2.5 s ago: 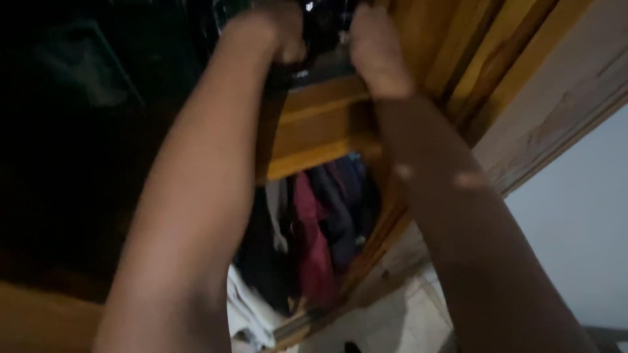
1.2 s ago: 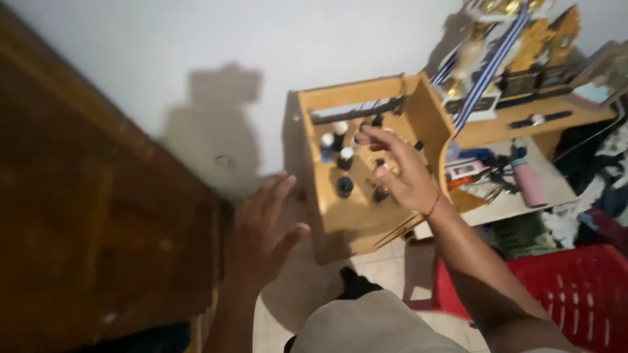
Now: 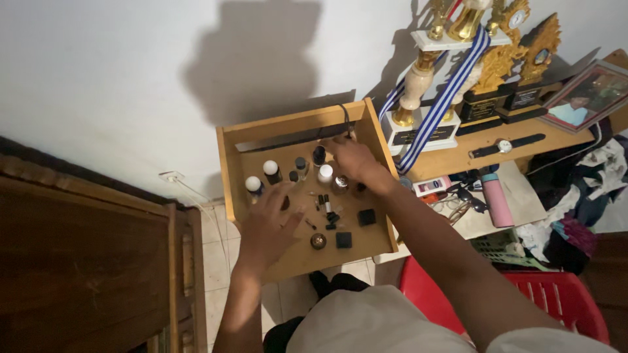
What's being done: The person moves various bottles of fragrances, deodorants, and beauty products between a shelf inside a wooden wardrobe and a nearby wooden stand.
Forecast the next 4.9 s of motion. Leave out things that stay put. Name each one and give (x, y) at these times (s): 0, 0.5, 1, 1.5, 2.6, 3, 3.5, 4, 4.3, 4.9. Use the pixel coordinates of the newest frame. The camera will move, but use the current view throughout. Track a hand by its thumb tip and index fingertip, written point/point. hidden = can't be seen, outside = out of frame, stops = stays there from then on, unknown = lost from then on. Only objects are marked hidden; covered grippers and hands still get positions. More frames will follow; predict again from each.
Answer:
slim dark perfume bottle with clear base: (319, 155) (327, 152) (214, 218) outside hidden hidden outside outside outside outside
left hand: (303, 212)/(292, 185) (298, 218)/(285, 193) (214, 248)/(208, 223) outside unknown
right hand: (331, 164)/(322, 141) (333, 163)/(321, 145) (221, 225)/(185, 191) outside outside outside outside outside outside outside

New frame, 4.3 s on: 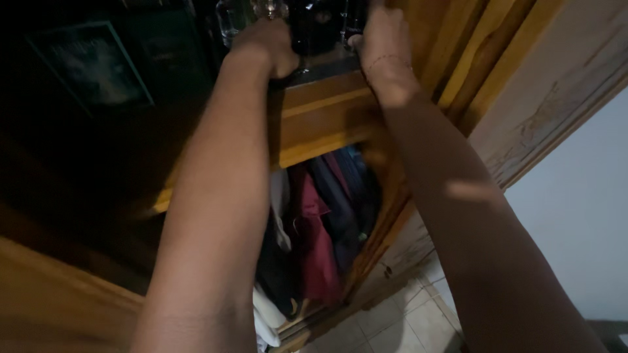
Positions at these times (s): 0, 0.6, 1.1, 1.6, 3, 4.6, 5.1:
left hand: (290, 63)/(281, 56) (299, 71)/(284, 59) (452, 159)/(456, 134) outside outside unknown
right hand: (358, 36)/(371, 8) (349, 56)/(351, 52) (454, 186)/(471, 138) outside outside unknown

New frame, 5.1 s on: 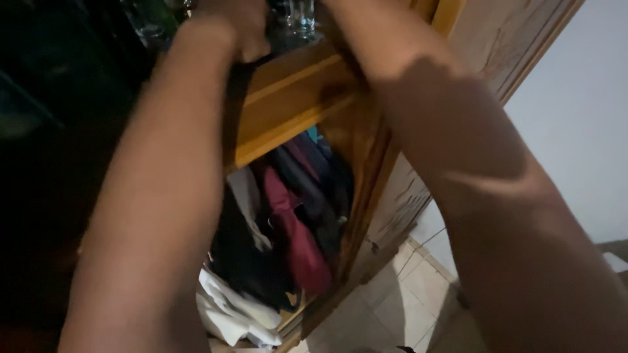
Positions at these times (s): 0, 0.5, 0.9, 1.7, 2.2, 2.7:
left hand: (260, 53)/(250, 35) (265, 50)/(266, 35) (264, 54)/(273, 47) (446, 222)/(458, 189) outside outside

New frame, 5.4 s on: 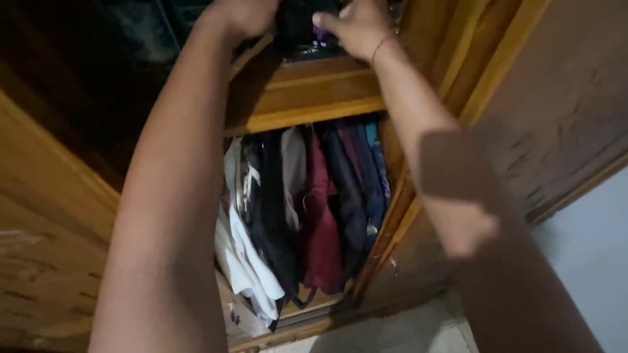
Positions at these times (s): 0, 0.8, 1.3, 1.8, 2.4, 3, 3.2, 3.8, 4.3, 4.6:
square black perfume bottle: (286, 24) (277, 52) (269, 59) (343, 120) stops
square black perfume bottle with purple label: (320, 26) (300, 51) (292, 57) (376, 120) stops
left hand: (281, 16)/(283, 6) (267, 33)/(279, 19) (278, 50)/(260, 25) (305, 97)/(279, 83) outside outside outside outside outside outside
right hand: (319, 17)/(342, 27) (294, 54)/(297, 25) (292, 61)/(296, 35) (333, 80)/(350, 41) outside outside outside outside outside outside

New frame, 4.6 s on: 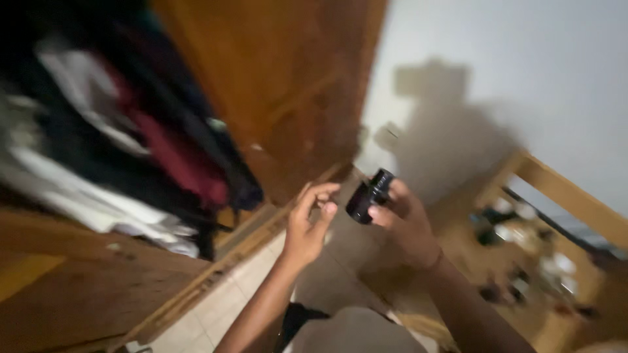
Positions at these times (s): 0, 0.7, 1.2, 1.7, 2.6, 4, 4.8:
round glossy black perfume bottle: (369, 197) outside outside outside outside hidden hidden
left hand: (335, 203)/(334, 188) outside outside outside outside outside outside
right hand: (374, 210)/(372, 185) outside outside outside outside outside outside

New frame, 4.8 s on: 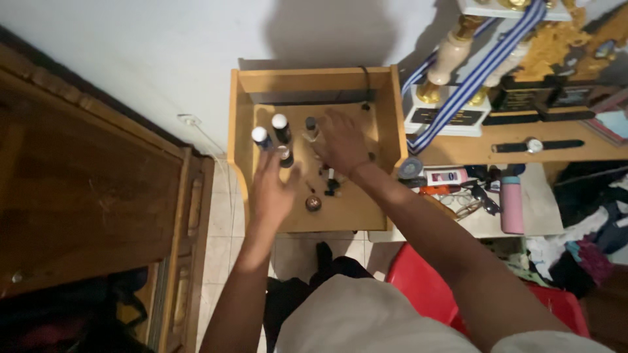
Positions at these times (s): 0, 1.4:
blue roll-on deodorant with white cap: (262, 139) outside
black roll-on deodorant with white cap: (282, 128) (78, 249)
left hand: (297, 166)/(286, 151) outside
right hand: (318, 145)/(319, 116) (88, 251)/(33, 205)

